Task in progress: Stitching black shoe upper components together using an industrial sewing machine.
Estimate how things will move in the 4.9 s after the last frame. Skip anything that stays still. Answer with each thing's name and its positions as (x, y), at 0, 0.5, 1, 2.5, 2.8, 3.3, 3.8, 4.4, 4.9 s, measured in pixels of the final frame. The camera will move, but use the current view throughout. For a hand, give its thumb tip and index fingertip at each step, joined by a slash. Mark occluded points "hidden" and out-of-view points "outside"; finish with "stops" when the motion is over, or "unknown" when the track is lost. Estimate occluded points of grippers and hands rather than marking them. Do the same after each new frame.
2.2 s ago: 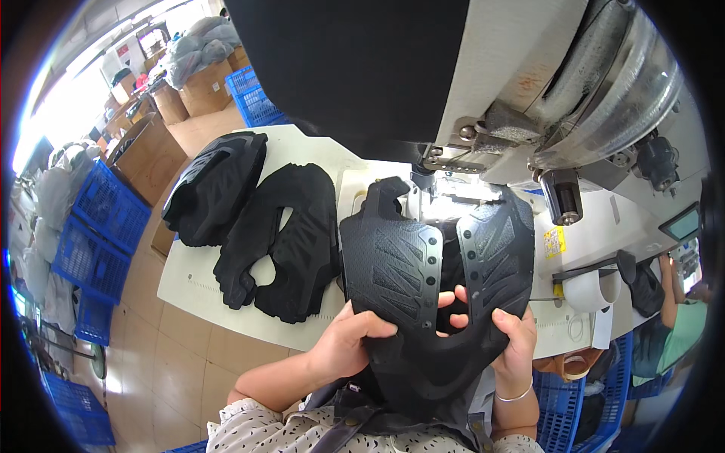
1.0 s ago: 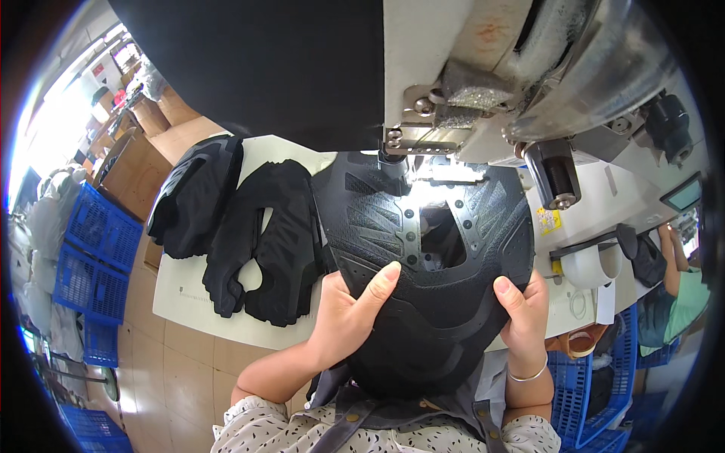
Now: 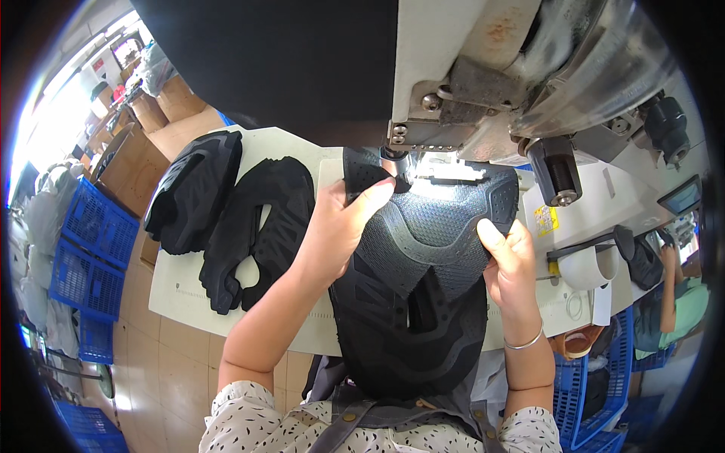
black shoe upper: (433, 210) (427, 218) (407, 226) (427, 241) (416, 248) (409, 240) (402, 209) (402, 192) (395, 190)
left hand: (385, 180)/(398, 182) (393, 250)/(403, 261) (409, 239)/(413, 258) (432, 271)/(433, 280) (392, 274)/(407, 273) (358, 279)/(360, 276) (354, 214)/(356, 225) (353, 199)/(352, 209) (343, 128)/(355, 126)
right hand: (487, 221)/(477, 211) (457, 257)/(443, 261) (447, 344)/(436, 341) (493, 266)/(490, 228) (535, 260)/(537, 224) (476, 296)/(493, 254) (502, 235)/(500, 217) (502, 224)/(500, 205) (507, 222)/(503, 204)

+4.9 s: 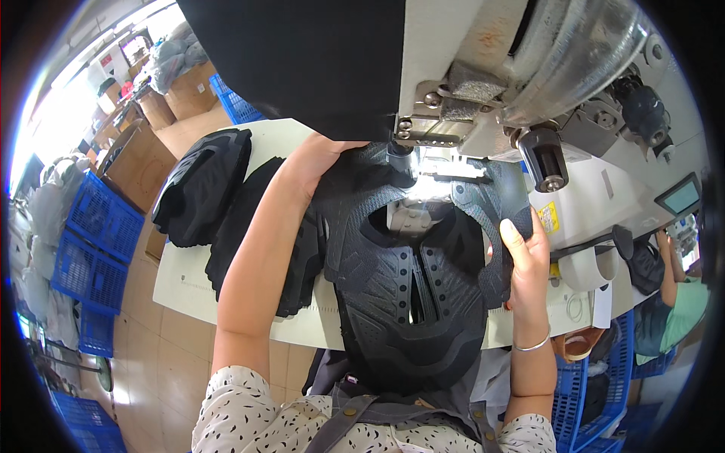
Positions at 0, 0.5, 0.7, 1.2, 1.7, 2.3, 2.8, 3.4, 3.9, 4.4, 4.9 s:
black shoe upper: (402, 187) (166, 147) (216, 179) (292, 221) stops
black shoe upper: (412, 298) (412, 298) (412, 298) (412, 298) (426, 302) (423, 301) (430, 270) (433, 251) (437, 219) (438, 215) (416, 220)
left hand: (355, 126)/(366, 125) (162, 168)/(167, 142) (174, 193)/(181, 169) (246, 203)/(233, 180) (395, 327)/(395, 270) (384, 273)/(405, 246) (394, 245)/(412, 215) (401, 257)/(407, 273) (403, 194)/(408, 214) (385, 214)/(396, 219) (424, 229)/(426, 259)
right hand: (509, 219)/(505, 202) (477, 219)/(481, 199) (466, 248)/(479, 217) (462, 245)/(477, 211) (466, 312)/(465, 281) (489, 265)/(478, 244) (501, 255)/(492, 229) (492, 270)/(488, 250) (492, 217)/(485, 202) (459, 248)/(451, 251) (428, 327)/(421, 326)

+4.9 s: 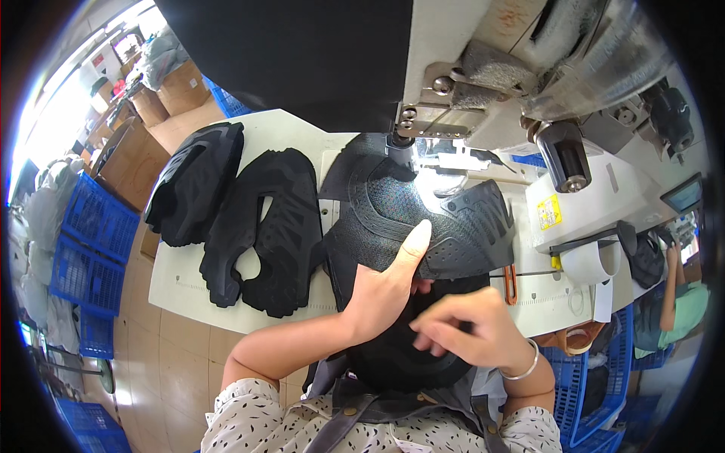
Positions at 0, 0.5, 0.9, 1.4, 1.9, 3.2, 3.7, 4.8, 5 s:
black shoe upper: (413, 215) (424, 218) (426, 207) (431, 217) (425, 237) (414, 210) (408, 184) (284, 223) (287, 222)
left hand: (423, 226)/(426, 257) (411, 218)/(415, 236) (410, 208)/(412, 220) (394, 203)/(402, 224) (419, 252)/(425, 254) (360, 226)/(357, 226) (358, 184)/(333, 189) (236, 221)/(230, 211) (240, 214)/(225, 199)
right hand: (428, 330)/(421, 328) (511, 200)/(504, 183) (510, 193)/(505, 174) (509, 216)/(505, 195) (513, 198)/(523, 168) (511, 250)/(505, 234) (510, 210)/(502, 197) (468, 244)/(482, 212) (482, 238)/(505, 191)

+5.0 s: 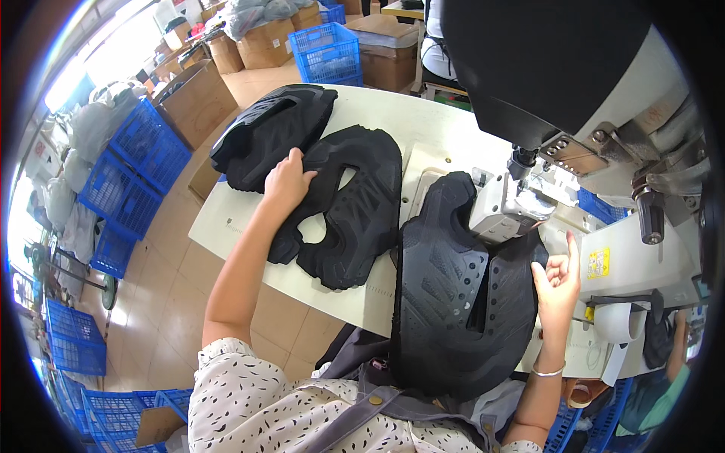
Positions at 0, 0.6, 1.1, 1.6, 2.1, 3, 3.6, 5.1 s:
black shoe upper: (466, 300) (484, 329) (488, 293) (489, 280) (494, 272) (514, 233) (507, 230) (505, 234)
left hand: (314, 179)/(302, 159) (415, 338)/(411, 304) (482, 265)/(499, 243) (486, 253)/(505, 234) (486, 273)/(484, 286) (500, 186)/(504, 189) (484, 251)/(493, 256) (496, 215)/(499, 195)
right hand: (538, 268)/(569, 232) (553, 313)/(547, 292) (562, 277)/(555, 251) (563, 272)/(560, 246) (559, 302)/(555, 281) (565, 244)/(558, 235) (530, 270)/(519, 270) (578, 240)/(578, 218)

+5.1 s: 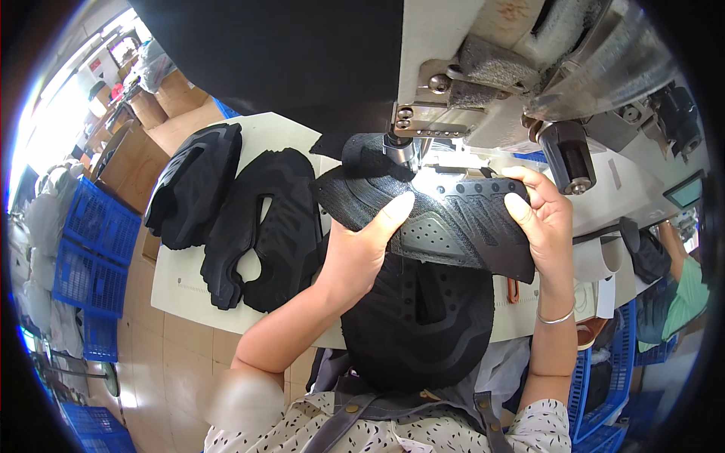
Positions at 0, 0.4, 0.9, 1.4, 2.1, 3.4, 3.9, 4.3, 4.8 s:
black shoe upper: (428, 215) (426, 214) (418, 238) (418, 226) (404, 194) (245, 206) (277, 226) stops
left hand: (402, 204)/(402, 181) (393, 191)/(399, 194) (421, 261)/(430, 263) (371, 256)/(378, 250) (358, 189)/(348, 186) (208, 221)/(209, 233) (266, 246)/(238, 214) (388, 331)/(392, 277) (360, 302)/(389, 290)
right hand: (510, 198)/(504, 174) (509, 207)/(506, 180) (503, 259)/(495, 234) (493, 260)/(500, 209) (508, 209)/(502, 193) (466, 236)/(476, 198) (467, 235)/(482, 192) (487, 239)/(482, 231) (482, 290)/(467, 259)

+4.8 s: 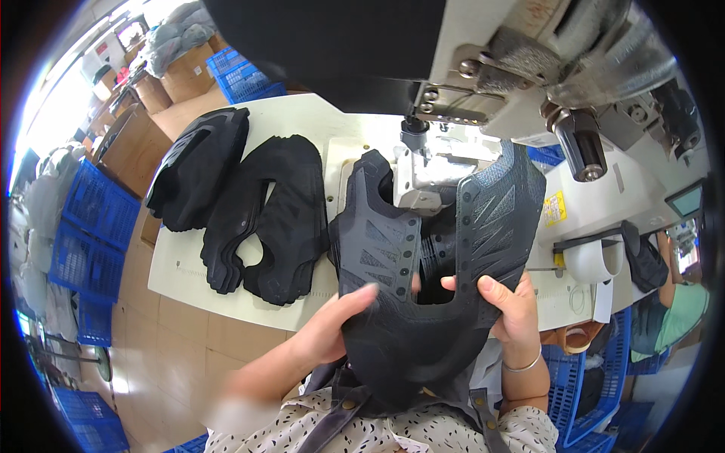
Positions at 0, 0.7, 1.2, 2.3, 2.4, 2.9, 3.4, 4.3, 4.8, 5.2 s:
black shoe upper: (431, 304) (438, 260) (441, 253) (452, 195) (450, 198) (441, 201) (414, 210) (437, 204) (435, 224) (424, 221)
left hand: (366, 288)/(395, 279) (405, 242)/(417, 201) (410, 234)/(427, 208) (399, 157)/(409, 157) (396, 156)/(410, 154) (426, 249)/(430, 240) (432, 226)/(438, 236) (420, 195)/(422, 204) (448, 249)/(452, 243) (375, 239)/(385, 233)
right hand: (488, 282)/(473, 251) (497, 260)/(487, 231) (506, 256)/(500, 224) (498, 198)/(490, 188) (496, 204)/(489, 194) (463, 241)/(452, 260) (536, 243)/(530, 226) (518, 199)/(516, 173) (502, 253)/(498, 220) (495, 240)/(507, 196)

